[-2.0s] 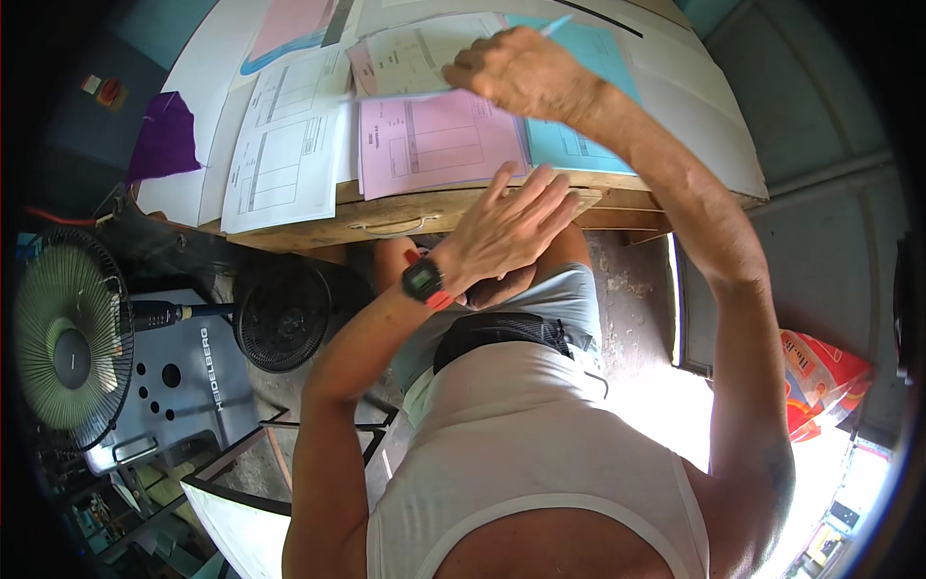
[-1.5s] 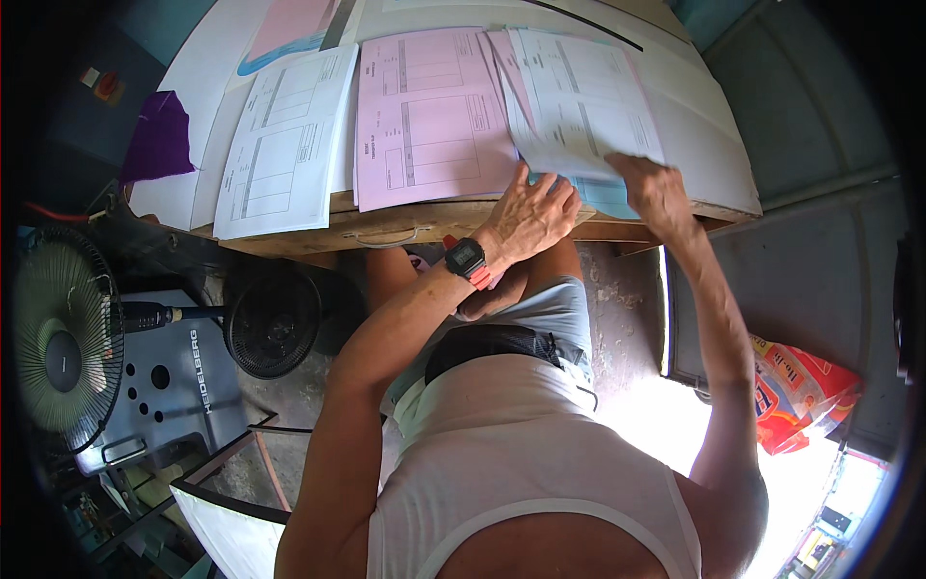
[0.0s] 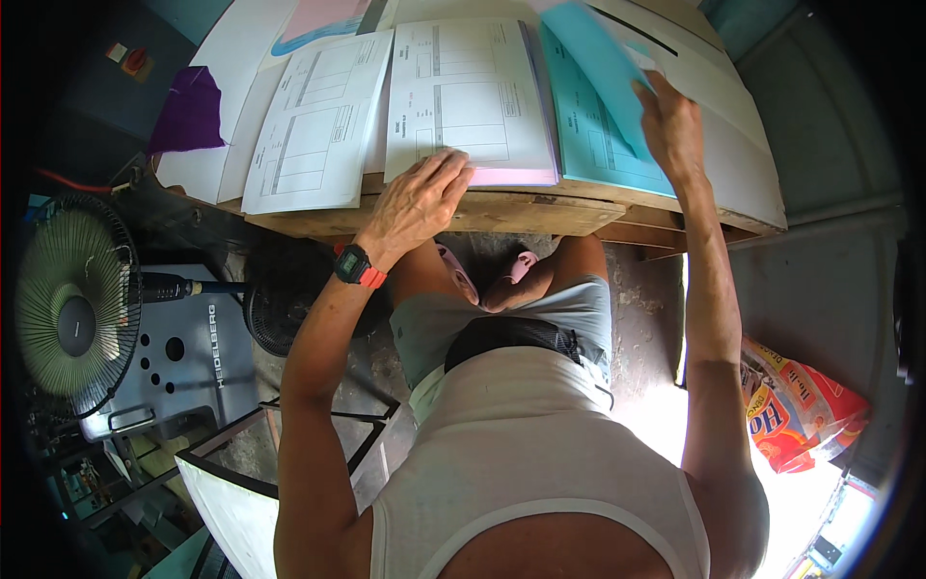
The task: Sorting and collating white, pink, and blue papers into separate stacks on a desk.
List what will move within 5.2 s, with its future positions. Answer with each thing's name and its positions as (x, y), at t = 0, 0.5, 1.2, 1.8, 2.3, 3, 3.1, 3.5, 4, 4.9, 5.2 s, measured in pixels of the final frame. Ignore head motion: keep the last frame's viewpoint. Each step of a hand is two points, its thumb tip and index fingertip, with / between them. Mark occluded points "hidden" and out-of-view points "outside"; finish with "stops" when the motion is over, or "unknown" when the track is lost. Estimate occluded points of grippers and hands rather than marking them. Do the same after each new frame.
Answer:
collated bundle of white, pink and blue forms: (600, 69) (474, 85) (515, 66) (622, 110) (616, 86) (641, 61) (625, 46) (456, 62) (463, 76) (609, 97) (613, 107)
white printed form sheet: (318, 122) (318, 122) (318, 122) (318, 122) (314, 126) (442, 92) (456, 95) (446, 145) hidden hidden hidden
left hand: (450, 188)/(467, 165) (459, 184)/(461, 178) (594, 214)/(600, 170) (578, 192)/(579, 169) (292, 218)/(287, 203) (451, 183)/(465, 159) (462, 191)/(473, 165) (459, 195)/(461, 187) (465, 170)/(465, 158) (604, 191)/(602, 179) (520, 195)/(511, 164)
right hand: (633, 85)/(634, 75) (504, 158)/(493, 145) (575, 104)/(549, 81) (652, 210)/(641, 179) (673, 167)/(671, 155) (689, 84)/(693, 78) (657, 49)/(660, 39) (502, 109)/(483, 93) (496, 152)/(490, 135) (658, 183)/(644, 163) (655, 196)/(645, 175)

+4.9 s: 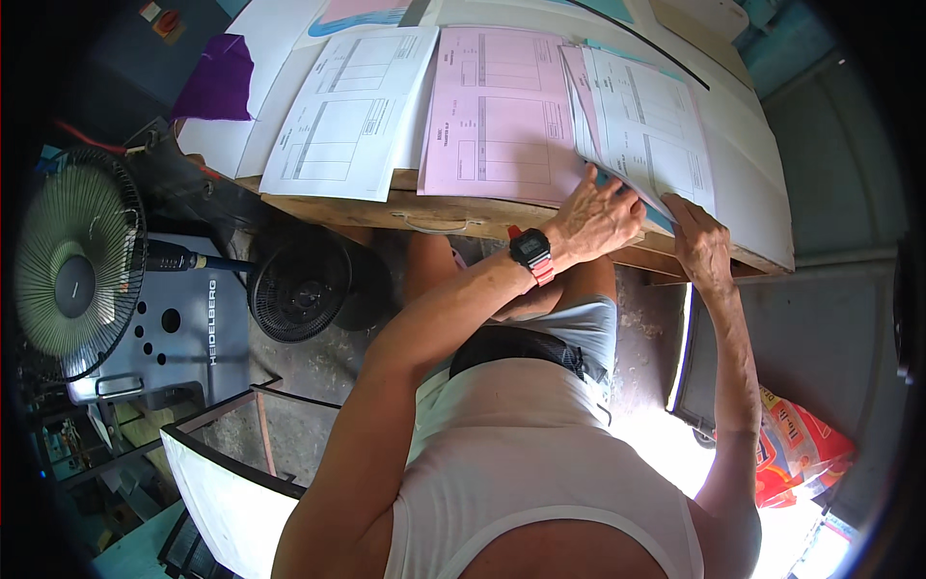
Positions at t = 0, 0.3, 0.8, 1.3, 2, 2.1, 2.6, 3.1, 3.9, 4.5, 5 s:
collated bundle of white, pink and blue forms: (647, 127) (649, 138) (644, 113) (667, 124) (522, 79) (526, 91) (525, 91) (511, 78) (655, 143) (652, 132) (660, 129)
white printed form sheet: (347, 111) (347, 111) (362, 100) (460, 97) (509, 160) hidden hidden hidden hidden hidden hidden
white printed form sheet: hidden hidden hidden (361, 119) (361, 119) (361, 119) (361, 119) (361, 119) (361, 119) (358, 107) (464, 91)
left hand: (630, 219)/(629, 206) (552, 212)/(548, 180) (312, 180)/(311, 173) (469, 172)/(488, 159) (491, 190)/(497, 181) (495, 181)/(499, 176) (502, 165)/(503, 164) (595, 231)/(602, 207) (632, 218)/(631, 208) (299, 200)/(296, 186) (458, 166)/(491, 147)
right hand: (682, 217)/(671, 196) (678, 229)/(671, 208) (699, 189)/(700, 181) (715, 160)/(720, 150) (560, 132)/(543, 115) (550, 152)/(539, 143) (533, 150)/(541, 152) (558, 124)/(544, 107) (677, 247)/(669, 215) (701, 208)/(695, 196) (708, 168)/(713, 153)

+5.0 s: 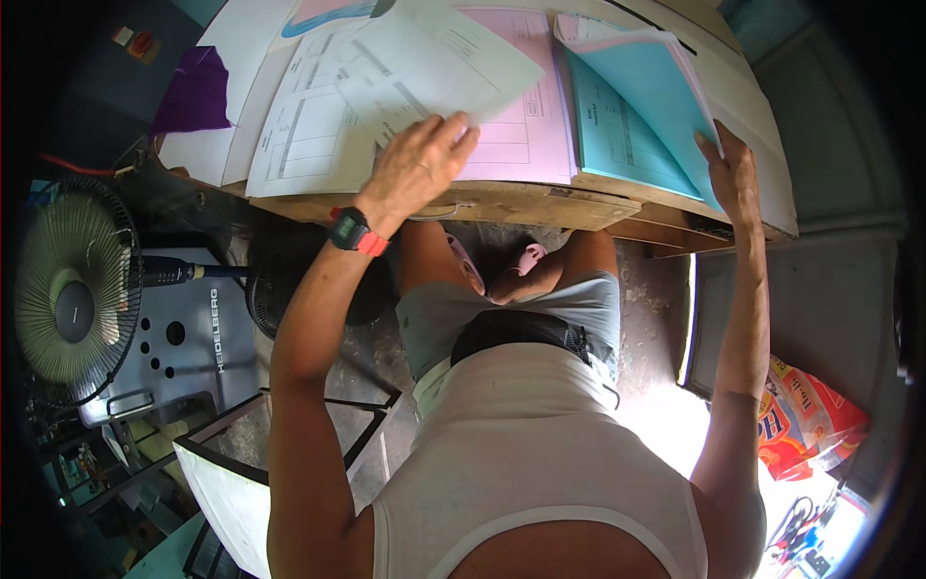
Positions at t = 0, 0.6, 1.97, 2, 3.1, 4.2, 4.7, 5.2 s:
collated bundle of white, pink and blue forms: (648, 94) (497, 35) (632, 83) (641, 88) (653, 92) (507, 71) (497, 40) (626, 86)
white printed form sheet: (431, 69) (481, 124) hidden hidden hidden hidden hidden hidden
white printed form sheet: (311, 127) (311, 127) (311, 127) (311, 127) (338, 84) hidden hidden hidden
left hand: (440, 148)/(471, 125) (473, 176)/(479, 165) (622, 211)/(629, 187) (622, 211)/(628, 189) (350, 141)/(356, 118) (479, 174)/(479, 164) (546, 181)/(555, 159) (615, 200)/(625, 174)
right hand: (701, 132)/(705, 117) (553, 86)/(528, 66) (694, 151)/(673, 125) (693, 161)/(674, 135) (713, 150)/(716, 134) (533, 143)/(521, 129) (549, 79)/(529, 63) (692, 160)/(670, 136)

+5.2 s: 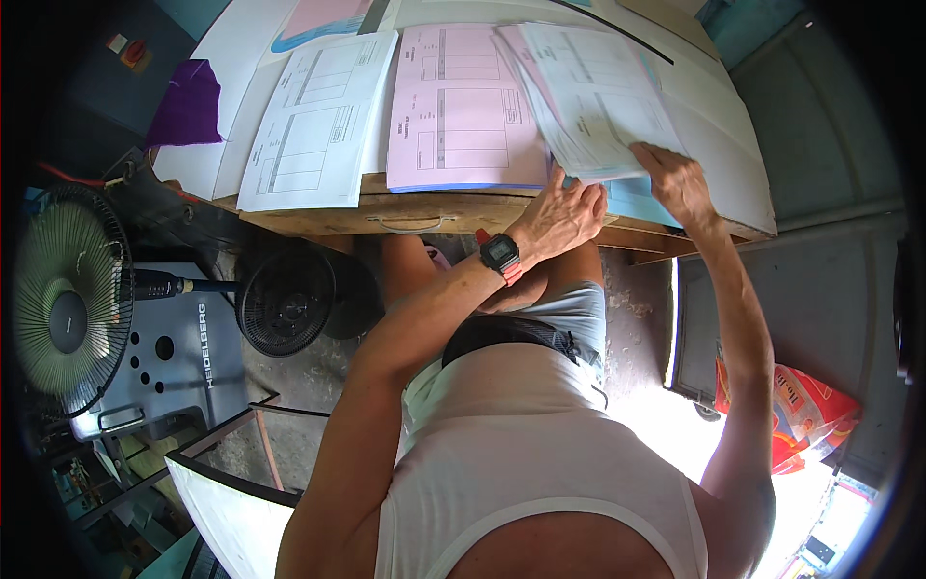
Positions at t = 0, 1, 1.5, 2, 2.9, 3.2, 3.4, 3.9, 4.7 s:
collated bundle of white, pink and blue forms: (593, 98) (647, 32) (541, 85) (512, 120) (521, 42) (501, 42) (506, 33) (500, 38) (482, 39)
left hand: (587, 209)/(595, 184) (547, 85)/(519, 69) (399, 43)/(400, 45) (434, 87)/(426, 79) (381, 9)/(388, 17) (377, 39)/(360, 15) (385, 35)/(361, 15) (371, 27)/(366, 29) (330, 39)/(339, 35)
right hand: (660, 165)/(637, 144) (776, 38)/(769, 22) (670, 75)/(658, 72) (597, 117)/(608, 97) (659, 54)/(653, 45) (623, 79)/(644, 59) (621, 58)/(635, 43) (618, 58)/(635, 43) (639, 49)/(628, 42)

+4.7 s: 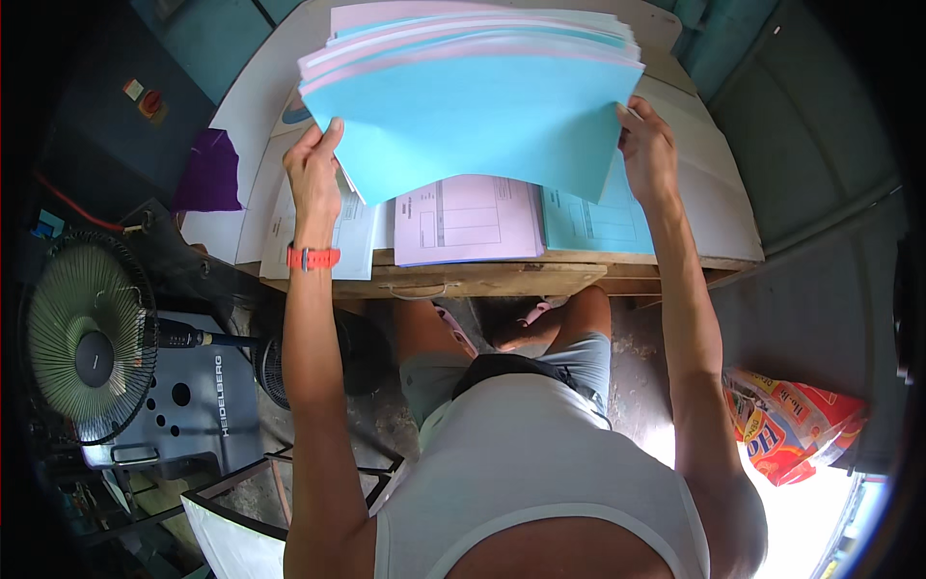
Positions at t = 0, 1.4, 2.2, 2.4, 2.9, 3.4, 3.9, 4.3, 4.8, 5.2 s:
collated bundle of white, pink and blue forms: (475, 116) (483, 137) (460, 140) (470, 159) (494, 179) (485, 190) (478, 175) (473, 139) (468, 138) (466, 123)
left hand: (343, 117)/(351, 112) (376, 119)/(366, 103) (423, 167)/(409, 163) (419, 183)/(429, 187) (439, 201)/(434, 182) (433, 158)/(422, 149) (427, 111)/(416, 130) (393, 56)/(405, 49) (393, 61)/(387, 55) (390, 94)/(384, 99)
right hand: (615, 109)/(605, 102) (593, 125)/(602, 101) (533, 138)/(519, 153) (518, 181)/(527, 159) (520, 159)/(530, 158) (515, 154)/(525, 135) (526, 109)/(527, 97) (588, 56)/(582, 43) (547, 80)/(567, 41) (555, 158)/(557, 142)

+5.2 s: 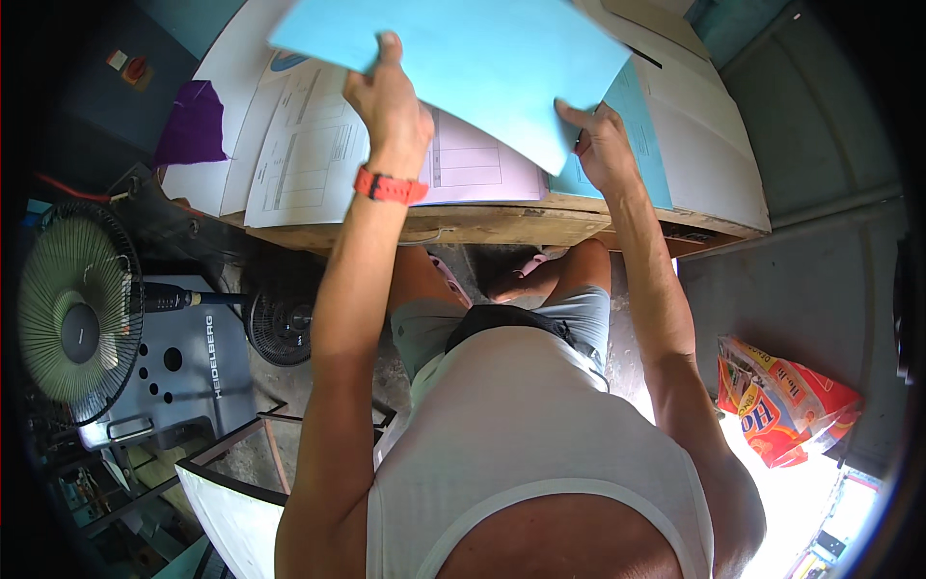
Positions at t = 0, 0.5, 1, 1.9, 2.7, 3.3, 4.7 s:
collated bundle of white, pink and blue forms: (470, 61) (461, 120) (492, 117) (507, 65) outside outside outside
long thin black strip: (644, 56) (644, 56) (644, 56) (644, 56) (644, 56) (644, 56) outside
left hand: (389, 28)/(382, 36) (382, 89)/(383, 97) (412, 82)/(407, 85) (397, 76)/(392, 65) outside (455, 12)/outside (451, 18)/(447, 6)
right hand: (564, 102)/(566, 88) (579, 129)/(565, 98) (577, 94)/(579, 74) (612, 96)/(620, 72) outside (566, 5)/(569, 2) (664, 66)/(658, 61)

